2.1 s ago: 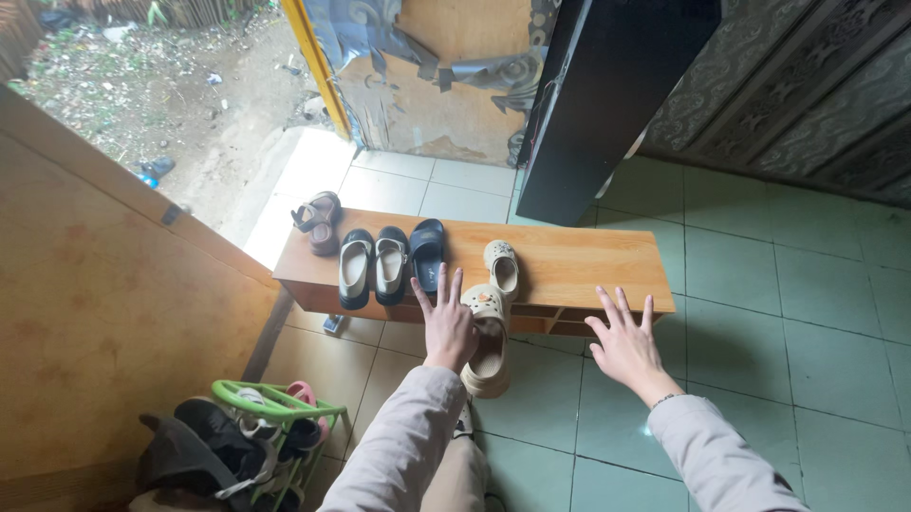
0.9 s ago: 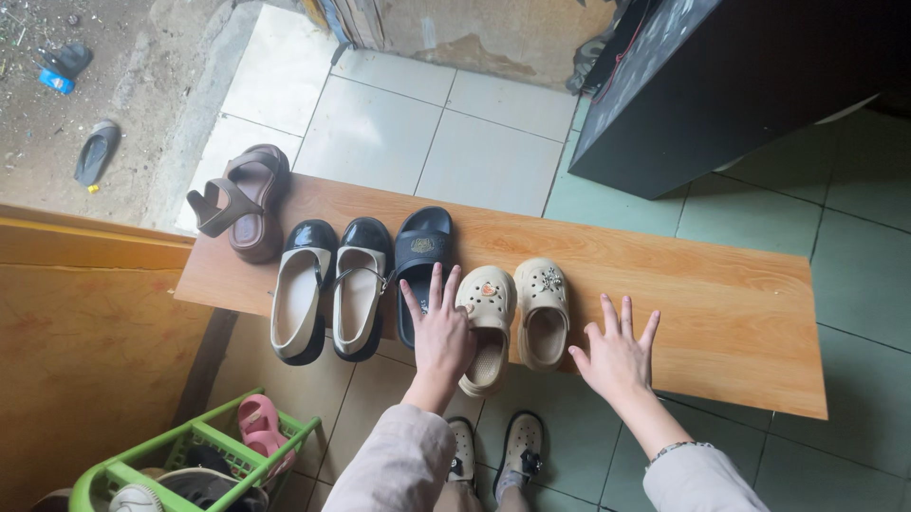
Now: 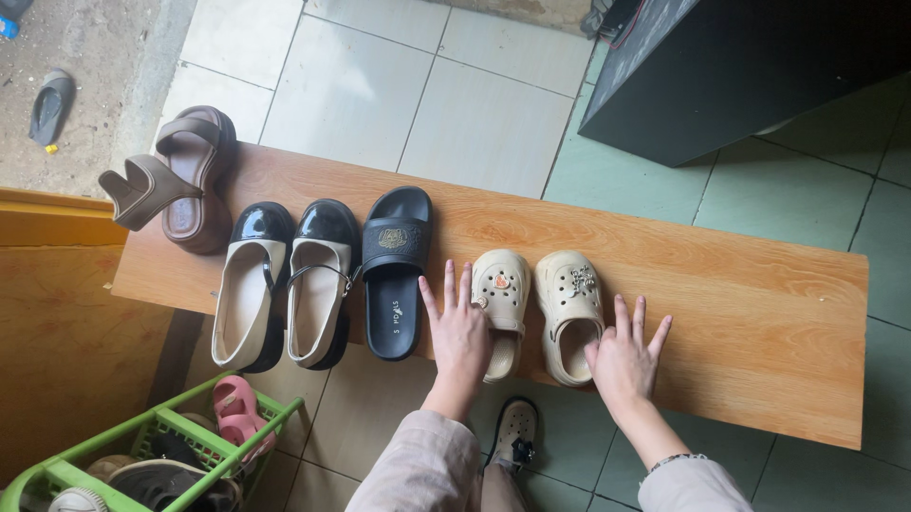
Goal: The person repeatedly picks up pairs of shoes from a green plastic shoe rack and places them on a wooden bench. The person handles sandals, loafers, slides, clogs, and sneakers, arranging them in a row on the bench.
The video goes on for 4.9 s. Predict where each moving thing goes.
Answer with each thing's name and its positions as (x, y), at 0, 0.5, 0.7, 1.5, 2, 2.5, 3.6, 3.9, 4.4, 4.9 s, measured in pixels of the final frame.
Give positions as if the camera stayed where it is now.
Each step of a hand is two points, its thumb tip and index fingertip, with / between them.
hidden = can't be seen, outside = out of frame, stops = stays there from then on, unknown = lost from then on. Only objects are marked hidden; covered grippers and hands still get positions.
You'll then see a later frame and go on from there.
beige clog with orange charm: (498, 311) (502, 324) (496, 342) (484, 350) (500, 317) (483, 317) (491, 318) (489, 317) (497, 323) (497, 323)
beige clog with silver charm: (571, 316) (572, 325) (566, 340) (563, 341) (567, 337) (559, 317) (551, 322) stops
left hand: (478, 320)/(473, 319) (486, 332)/(477, 327) (478, 359)/(472, 361) (456, 355)/(452, 355) (478, 319)/(469, 317) (456, 321)/(452, 285) (475, 357)/(451, 315) (474, 360)/(448, 319) (479, 359)/(444, 323) (487, 363)/(440, 349)
right hand: (597, 343)/(611, 343) (594, 358)/(610, 353) (587, 376)/(609, 365) (580, 379)/(595, 379) (573, 376)/(586, 382) (572, 351)/(589, 361) (558, 356)/(588, 364) (558, 361)/(589, 369) (556, 367)/(589, 354) (554, 365)/(583, 374)

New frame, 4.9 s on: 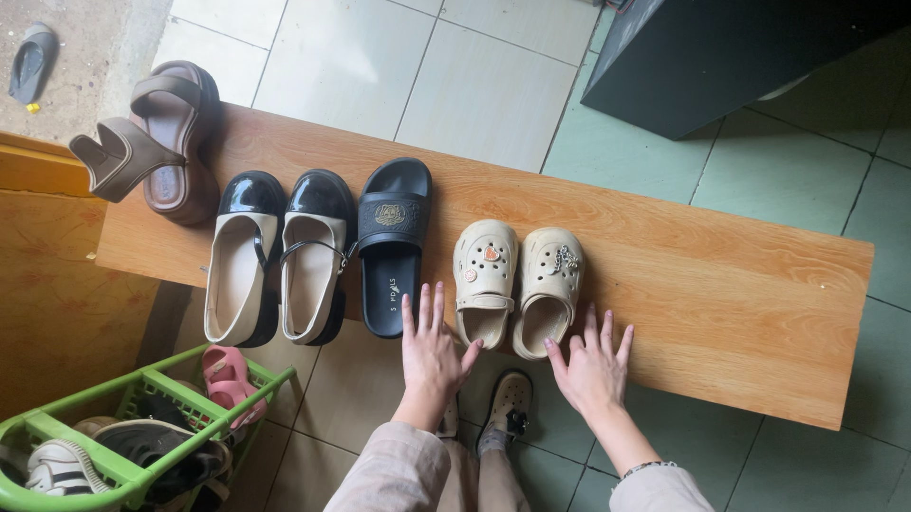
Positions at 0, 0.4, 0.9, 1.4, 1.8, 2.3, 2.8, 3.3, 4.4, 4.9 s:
beige clog with silver charm: (548, 292) (544, 309) (553, 308) (555, 320) stops
left hand: (481, 341)/(432, 325) (495, 345)/(458, 304) (485, 355)/(441, 348) (475, 355)/(435, 332) (465, 356)/(428, 328) (470, 374)/(436, 318) (362, 487)/(273, 413) outside unknown
right hand: (549, 343)/(577, 351) (537, 354)/(569, 361) (541, 356)/(568, 367) (553, 343)/(594, 301) (547, 341)/(567, 293) (545, 344)/(565, 289) (443, 425)/(449, 336) outside outside outside

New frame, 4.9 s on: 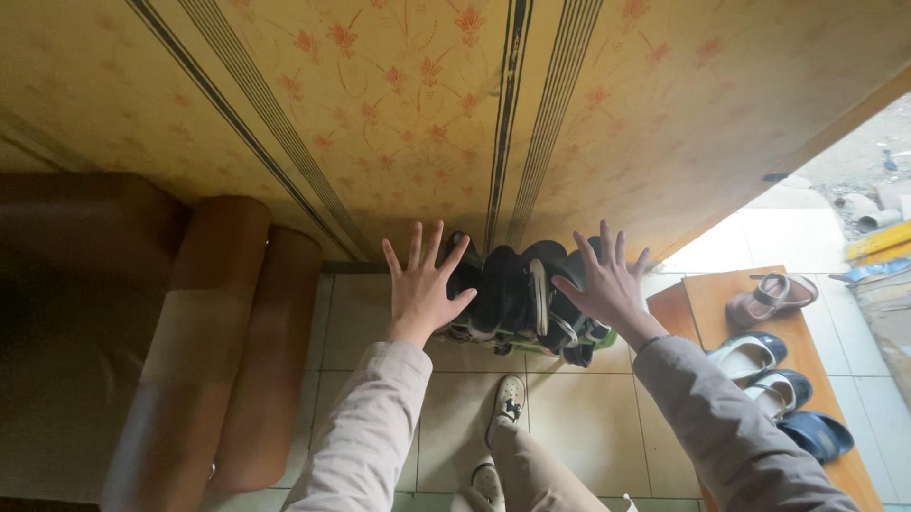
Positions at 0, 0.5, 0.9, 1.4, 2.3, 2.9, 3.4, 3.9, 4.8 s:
black slide with gold emblem: (458, 273) (458, 273) (458, 273) (449, 282) (513, 291) (671, 453) outside outside (835, 511)
left hand: (473, 294)/(466, 237) (423, 286)/(421, 239) (411, 286)/(411, 242) (425, 283)/(428, 236) (503, 283)/(508, 231) (674, 439)/(696, 378) outside/(821, 501) (795, 511)/(865, 494) (809, 457)/(869, 449)
right hand: (555, 282)/(579, 232) (494, 275)/(509, 236) (472, 282)/(486, 250) (453, 287)/(469, 257) (528, 273)/(536, 261) (716, 444)/(726, 451) outside outside outside

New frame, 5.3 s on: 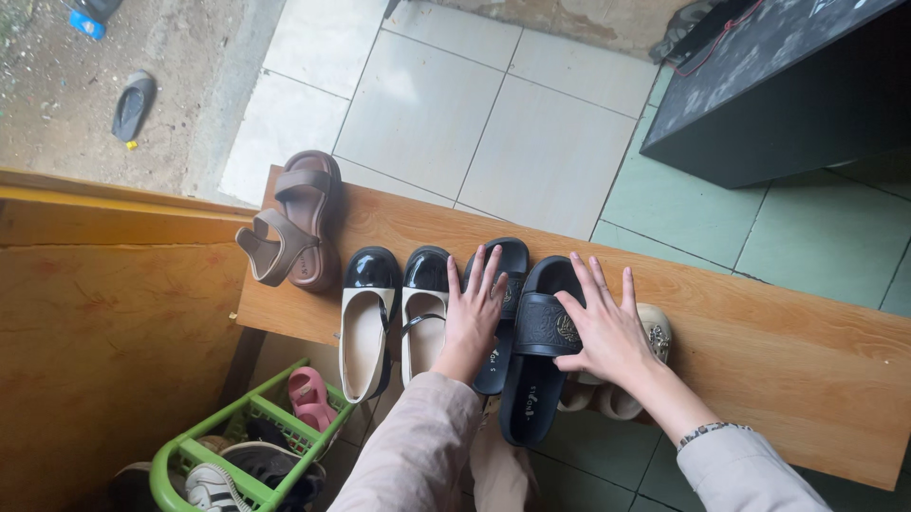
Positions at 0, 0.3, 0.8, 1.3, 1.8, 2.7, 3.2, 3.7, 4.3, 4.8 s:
black slide with gold emblem: (542, 348) (535, 350) (538, 351) (536, 348) (540, 347) (544, 343) (572, 343) stops
left hand: (491, 341)/(502, 276) (487, 304)/(497, 265) (486, 300)/(489, 262) (484, 299)/(485, 263) (484, 304)/(488, 259) (478, 314)/(494, 265) (486, 339)/(496, 272) (535, 399)/(504, 295) unknown
right hand: (561, 368)/(559, 293) (550, 363)/(552, 293) (549, 364)/(549, 294) (549, 360)/(548, 293) (552, 358)/(558, 291) (541, 363)/(553, 284) (540, 371)/(558, 289) (528, 377)/(571, 284) unknown

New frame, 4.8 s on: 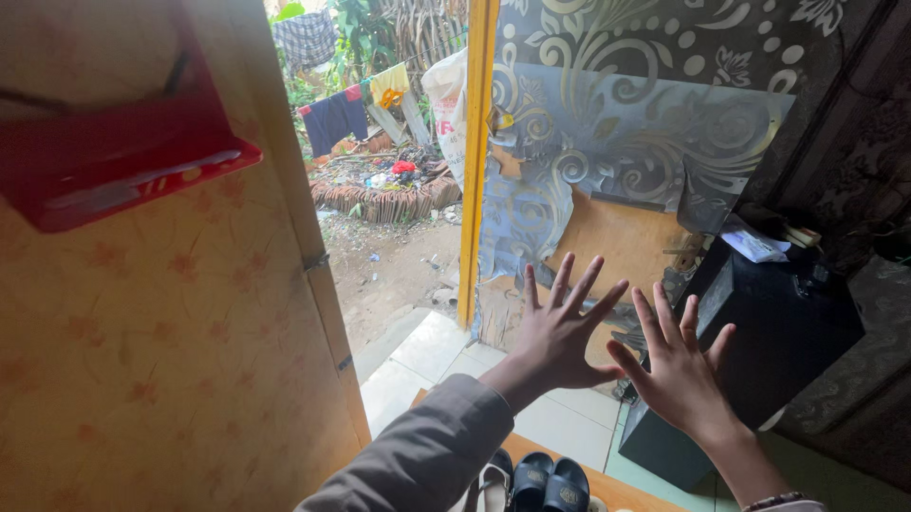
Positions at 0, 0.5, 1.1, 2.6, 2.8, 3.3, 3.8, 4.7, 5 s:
left hand: (621, 375)/(625, 281) outside/(584, 396) outside outside outside outside outside outside outside
right hand: (613, 349)/(639, 289) (588, 472)/(608, 377) outside/(340, 501) outside outside outside outside outside outside

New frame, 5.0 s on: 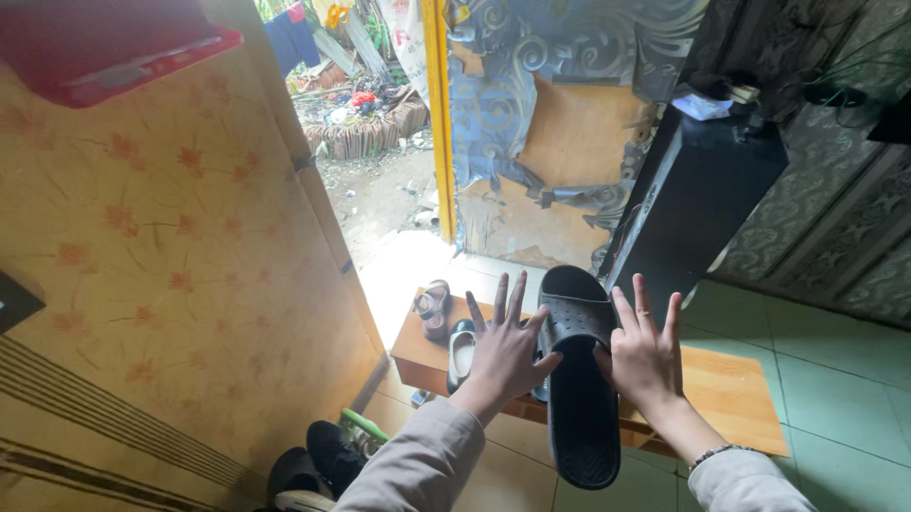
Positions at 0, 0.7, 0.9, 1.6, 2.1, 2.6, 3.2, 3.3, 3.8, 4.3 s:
dark gray perforated slide: (581, 374) (739, 369) (730, 346) (702, 351) (671, 372) (667, 373) (680, 390) stops
left hand: (557, 362)/(542, 309) (641, 350)/(638, 289) (647, 334)/(647, 282) (651, 336)/(651, 295) (631, 355)/(630, 320) (627, 359)/(624, 324) (641, 317)/(628, 273) (643, 307)/(629, 261) (642, 264)/(631, 205) (665, 260)/(669, 174)
right hand: (594, 348)/(620, 343) (765, 350)/(768, 355) (766, 339)/(768, 339) (724, 348)/(731, 350) (685, 370)/(692, 371) (682, 371)/(688, 371) (660, 295)/(667, 272) (662, 279)/(671, 255) (667, 228)/(677, 192) (680, 225)/(697, 168)

